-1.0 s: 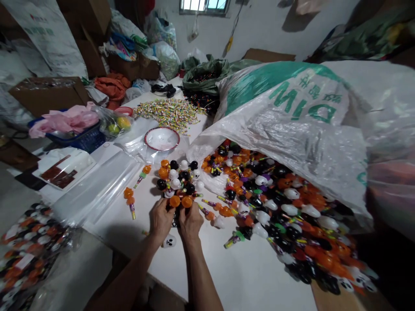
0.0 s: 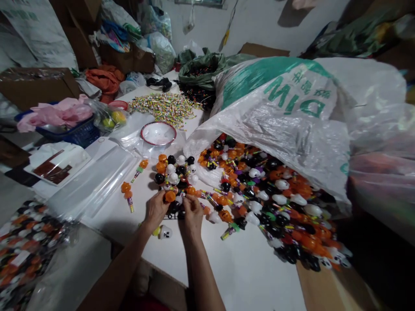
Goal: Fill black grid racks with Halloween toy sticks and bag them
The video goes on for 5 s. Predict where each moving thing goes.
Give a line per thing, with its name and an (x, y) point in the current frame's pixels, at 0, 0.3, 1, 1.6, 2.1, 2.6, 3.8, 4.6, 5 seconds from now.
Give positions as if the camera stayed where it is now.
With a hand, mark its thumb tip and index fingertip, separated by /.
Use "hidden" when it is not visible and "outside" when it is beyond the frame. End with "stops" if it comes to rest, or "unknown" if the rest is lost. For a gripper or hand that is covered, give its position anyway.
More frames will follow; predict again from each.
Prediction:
pumpkin stick with red collar: (170, 197) (170, 193) (170, 198) (170, 195) (148, 194) (151, 183) stops
white skull stick: hidden hidden hidden hidden (171, 200) (172, 214) (172, 214) (173, 180) (178, 185)
left hand: (170, 198)/(169, 195) (167, 198)/(168, 197) (166, 199)/(169, 196) (168, 198)/(166, 197) (153, 199)/(149, 202) (161, 205)/(170, 196) (165, 191)/(169, 187) (166, 179)/(171, 173) (170, 183)/(171, 175)
right hand: (188, 198)/(186, 195) (183, 208)/(177, 193) (182, 207)/(174, 197) (181, 210)/(173, 198) (183, 209)/(175, 199) (209, 203)/(208, 205) (179, 209)/(172, 207) (173, 188)/(170, 187) (172, 191)/(169, 189)

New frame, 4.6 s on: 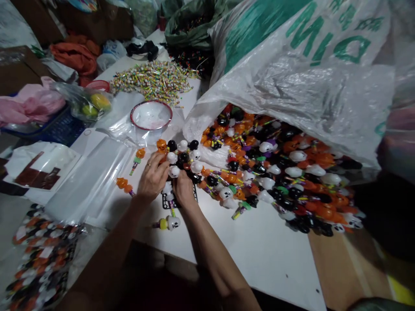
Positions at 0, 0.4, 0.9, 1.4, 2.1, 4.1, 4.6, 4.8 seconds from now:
black grid rack: (176, 192) (176, 192) (176, 192) (176, 192) (176, 192) (182, 182) (180, 184) (179, 190)
black-headed toy stick: (212, 181) (212, 181) (212, 181) (212, 181) (212, 173) (185, 160) (184, 160) (181, 166)
left hand: (166, 170)/(170, 163) (171, 174)/(171, 165) (171, 182)/(171, 171) (164, 169)/(166, 159) (169, 198)/(173, 193) (190, 162)/(187, 150) (189, 164)/(185, 153) (186, 170)/(184, 158)
right hand: (175, 177)/(172, 175) (175, 180)/(172, 178) (176, 180)/(172, 176) (173, 179)/(172, 175) (210, 188)/(210, 187) (180, 168)/(182, 166) (182, 169)/(183, 167) (179, 174)/(181, 172)

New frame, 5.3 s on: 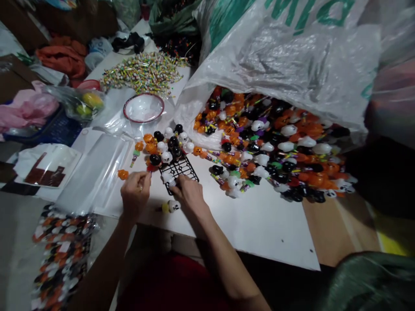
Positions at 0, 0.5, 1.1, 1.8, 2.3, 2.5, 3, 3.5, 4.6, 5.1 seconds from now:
pumpkin stick with green collar: (137, 152) (137, 152) (137, 152) (137, 152) (137, 152) (137, 152) (127, 147) (158, 185) (162, 180) (159, 182)
orange pumpkin stick: (198, 151) (200, 154) (188, 172) (175, 170) (173, 166) (172, 171) (170, 167) stops
white ghost stick: (169, 179) (142, 182) (153, 181) (158, 172) stops
orange pumpkin stick: hidden hidden hidden hidden hidden hidden hidden (209, 160) (181, 164) (181, 166)
left hand: (152, 174)/(152, 175) (160, 179)/(158, 180) (160, 178)/(157, 178) (162, 177)/(162, 175) (166, 176)/(166, 174) (151, 170)/(150, 163) (134, 156)/(132, 158) (170, 185)/(167, 183) (168, 184)/(163, 185) (164, 186)/(159, 183)
right hand: (174, 183)/(178, 180) (197, 163)/(195, 160) (177, 175)/(179, 176) (171, 173)/(169, 173) (173, 173)/(173, 171) (175, 172)/(172, 169) (215, 156)/(211, 154) (207, 172)/(206, 170) (181, 173)/(179, 170) (229, 141)/(224, 142)

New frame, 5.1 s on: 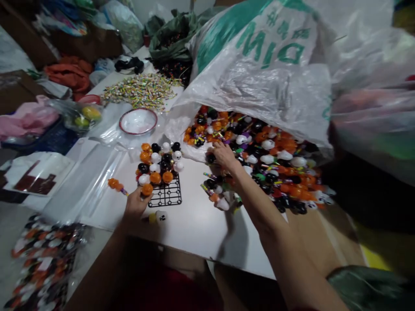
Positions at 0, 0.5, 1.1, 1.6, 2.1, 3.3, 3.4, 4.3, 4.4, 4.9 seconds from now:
pumpkin stick with green collar: (147, 191) hidden hidden hidden (148, 188) (124, 197) (125, 197) (143, 204) (144, 201) (132, 190)
black-headed toy stick: (211, 157) (189, 183) (176, 183) (180, 167) (175, 174) stops
white skull stick: hidden hidden hidden hidden hidden (186, 203) (159, 203) (153, 189) (146, 193) (142, 182)
left hand: (151, 195)/(147, 192) (173, 178)/(181, 168) (179, 184)/(182, 168) (175, 170)/(179, 161) (194, 182)/(199, 181) (146, 198)/(143, 197) (148, 198)/(145, 197) (146, 206)/(147, 202) (146, 206)/(148, 201) (147, 204)/(142, 192)
right hand: (214, 152)/(210, 153) (177, 185)/(179, 184) (177, 185)/(175, 182) (174, 174)/(174, 170) unknown

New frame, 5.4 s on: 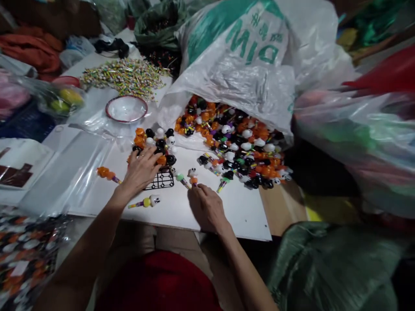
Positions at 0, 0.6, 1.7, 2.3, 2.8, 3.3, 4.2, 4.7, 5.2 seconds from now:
white skull stick with orange collar: (193, 179) (170, 176) hidden hidden hidden (153, 159) stops
white ghost stick with green collar: (181, 178) (181, 178) (186, 169) (161, 157) stops
black-headed toy stick: (203, 161) (203, 161) (203, 161) (203, 161) (201, 170) (153, 182) (140, 176) (133, 180) (142, 171)
white skull stick with orange collar: hidden hidden hidden hidden hidden hidden (190, 172) (164, 175) (156, 171)
left hand: (159, 164)/(163, 155) (154, 167)/(160, 156) (165, 170)/(166, 163) (177, 173)/(176, 160) (172, 163)/(175, 156) (158, 186)/(155, 181) (143, 178)/(140, 175) (139, 179)/(137, 181) (141, 179)/(143, 180)
right hand: (194, 195)/(190, 189) (159, 179)/(159, 179) (171, 175)/(171, 178) (188, 167)/(187, 164) (201, 176)/(201, 167) (198, 176)/(197, 165) (189, 181)/(193, 173) (156, 178)/(153, 175) (153, 175)/(151, 175)

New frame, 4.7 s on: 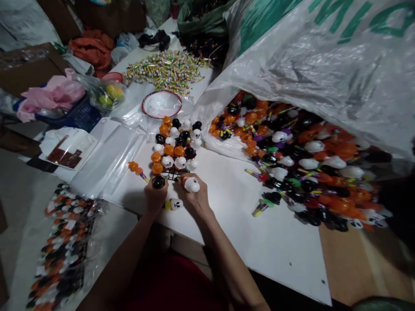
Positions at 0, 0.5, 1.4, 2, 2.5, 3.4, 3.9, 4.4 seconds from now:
black grid rack: (174, 164) (174, 164) (174, 164) (174, 164) (174, 164) (195, 204) (205, 203) (205, 203)
white skull stick with yellow collar: (171, 205) (171, 205) (171, 205) (171, 205) (174, 207) (154, 145) stops
pumpkin stick with green collar: (157, 169) (157, 169) (157, 169) (157, 169) (157, 169) (166, 222) (170, 221) hidden
orange pumpkin stick: (169, 150) (169, 150) (169, 150) (169, 150) (169, 150) (186, 196) (190, 196) hidden
white skull stick: (170, 142) (170, 142) (170, 142) (170, 142) (170, 142) (188, 183) (189, 183) hidden
white ghost stick: (159, 149) (159, 149) (159, 149) (159, 149) (159, 149) (173, 193) (177, 192) hidden
black-headed toy stick: (181, 142) (181, 142) (181, 142) (181, 142) (181, 142) (200, 185) (202, 185) hidden
orange pumpkin stick: (179, 151) (179, 151) (179, 151) (179, 151) (179, 151) (199, 199) (203, 199) hidden
black-headed toy stick: (190, 153) (190, 153) (190, 153) (190, 153) (190, 153) (212, 200) (214, 198) hidden
white skull stick: (167, 162) (167, 162) (167, 162) (167, 162) (167, 162) (184, 211) (188, 211) hidden
white skull stick with orange collar: (180, 162) (180, 162) (180, 162) (180, 162) (180, 162) (201, 214) (205, 213) hidden
white ghost stick with green collar: (192, 164) (192, 164) (192, 164) (192, 164) (192, 164) (216, 218) (219, 215) hidden
black-headed toy stick: (158, 182) (168, 174) (168, 180) (166, 180) (166, 180) (179, 228) (182, 227) hidden
white skull stick with orange collar: (191, 185) (183, 178) (179, 180) (179, 180) (179, 180) (195, 230) (198, 229) hidden
black-headed stick with red collar: (270, 181) (270, 181) (256, 182) (215, 186) (192, 181) (211, 233) (213, 232) hidden
clear plastic bag: hidden hidden hidden hidden hidden (132, 125) (83, 105) (129, 165)
left hand: (164, 180)/(162, 182) (166, 180)/(167, 181) (172, 183)/(169, 193) (157, 210)/(161, 201) (164, 207)/(167, 208) (155, 122)/(153, 122) (24, 81)/(23, 82) (100, 173)/(99, 170)
right hand: (182, 184)/(179, 180) (179, 180)/(177, 178) (237, 184)/(233, 184) (202, 190)/(202, 190) (190, 185)/(188, 183) (222, 229)/(217, 228) (215, 138)/(213, 139) (162, 115)/(166, 114)

